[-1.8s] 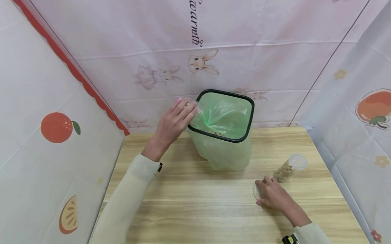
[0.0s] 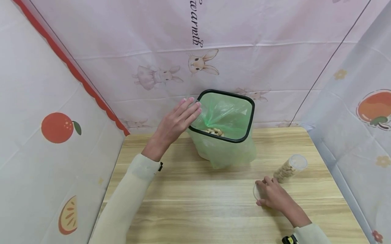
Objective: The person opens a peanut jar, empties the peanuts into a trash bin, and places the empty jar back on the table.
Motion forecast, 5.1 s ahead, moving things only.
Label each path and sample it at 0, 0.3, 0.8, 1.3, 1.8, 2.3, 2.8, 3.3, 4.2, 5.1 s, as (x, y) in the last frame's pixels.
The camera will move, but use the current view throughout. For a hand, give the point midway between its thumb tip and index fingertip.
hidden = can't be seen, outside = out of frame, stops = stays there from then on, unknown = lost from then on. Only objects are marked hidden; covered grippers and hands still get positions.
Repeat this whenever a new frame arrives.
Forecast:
short clear plastic jar: (189, 110) (188, 110) (187, 113) (179, 117) (173, 130) (180, 150) (183, 162) (185, 167) (190, 171) (189, 174)
wide clear round lid: (261, 191) (261, 191) (261, 191) (261, 191) (262, 189) (258, 187) (254, 186) (249, 185) (245, 184) (245, 184)
left hand: (192, 110) (191, 110) (181, 110) (175, 117) (170, 134) (178, 152) (180, 163) (182, 168) (186, 172) (186, 175)
right hand: (253, 192) (253, 192) (253, 192) (253, 192) (254, 190) (250, 188) (246, 186) (240, 186) (237, 186) (236, 185)

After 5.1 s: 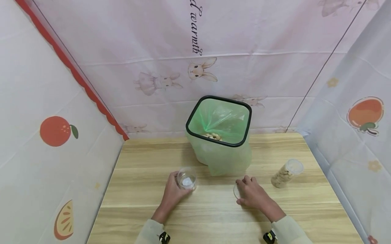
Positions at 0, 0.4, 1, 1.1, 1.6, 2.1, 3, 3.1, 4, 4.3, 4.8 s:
left hand: (183, 180) (183, 180) (181, 178) (181, 178) (183, 177) (189, 176) (211, 183) (213, 184) (237, 188) (245, 187) (253, 185)
right hand: (233, 191) (234, 191) (234, 190) (234, 190) (236, 190) (244, 187) (258, 183) (258, 183) (269, 172) (275, 170) (281, 168)

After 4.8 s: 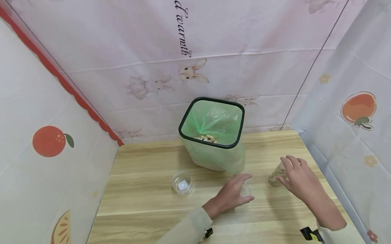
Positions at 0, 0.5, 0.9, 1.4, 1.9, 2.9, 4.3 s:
tall clear peanut jar: (279, 175) (279, 175) (280, 173) (279, 173) (276, 175) (266, 179) (235, 184)
small translucent screw lid: hidden hidden (288, 164) (286, 165) (285, 167) (276, 172) (248, 176)
left hand: (249, 186) (256, 183) (260, 180) (261, 178) (265, 179) (265, 179) (233, 185)
right hand: (276, 168) (278, 166) (280, 163) (280, 164) (279, 165) (268, 170) (240, 176)

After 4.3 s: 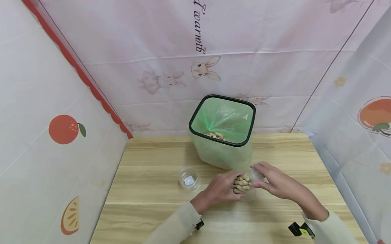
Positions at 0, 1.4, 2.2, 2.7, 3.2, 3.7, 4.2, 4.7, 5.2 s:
tall clear peanut jar: (243, 183) (224, 184) (224, 186) (223, 188) (224, 187) (224, 188) (220, 189) (218, 188) (219, 185)
small translucent screw lid: (257, 176) (237, 177) (237, 179) (236, 183) (237, 183) (238, 183) (235, 185) (234, 184) (233, 180)
left hand: (240, 184) (223, 185) (222, 187) (222, 190) (222, 189) (222, 189) (219, 190) (217, 188) (217, 186)
right hand: (248, 175) (230, 172) (229, 181) (230, 185) (227, 181) (229, 183) (228, 186) (226, 186) (225, 179)

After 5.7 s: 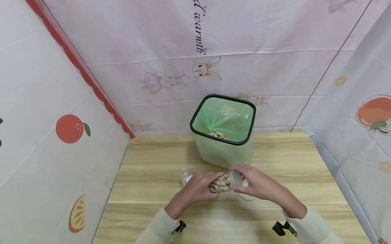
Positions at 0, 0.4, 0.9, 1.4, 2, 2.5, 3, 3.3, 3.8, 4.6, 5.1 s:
tall clear peanut jar: (221, 182) (221, 182) (220, 183) (219, 183) (218, 181) (219, 181) (218, 178) (217, 172) (213, 164) (207, 156) (204, 149)
small translucent screw lid: (235, 179) (235, 179) (235, 179) (233, 179) (234, 176) (235, 176) (238, 172) (240, 169) (242, 170) (255, 175) (263, 178)
left hand: (219, 184) (219, 184) (219, 184) (218, 184) (218, 182) (218, 183) (217, 180) (215, 174) (212, 167) (205, 157) (200, 152)
right hand: (229, 179) (230, 180) (230, 181) (228, 182) (225, 173) (227, 176) (230, 171) (232, 169) (235, 170) (246, 174) (255, 177)

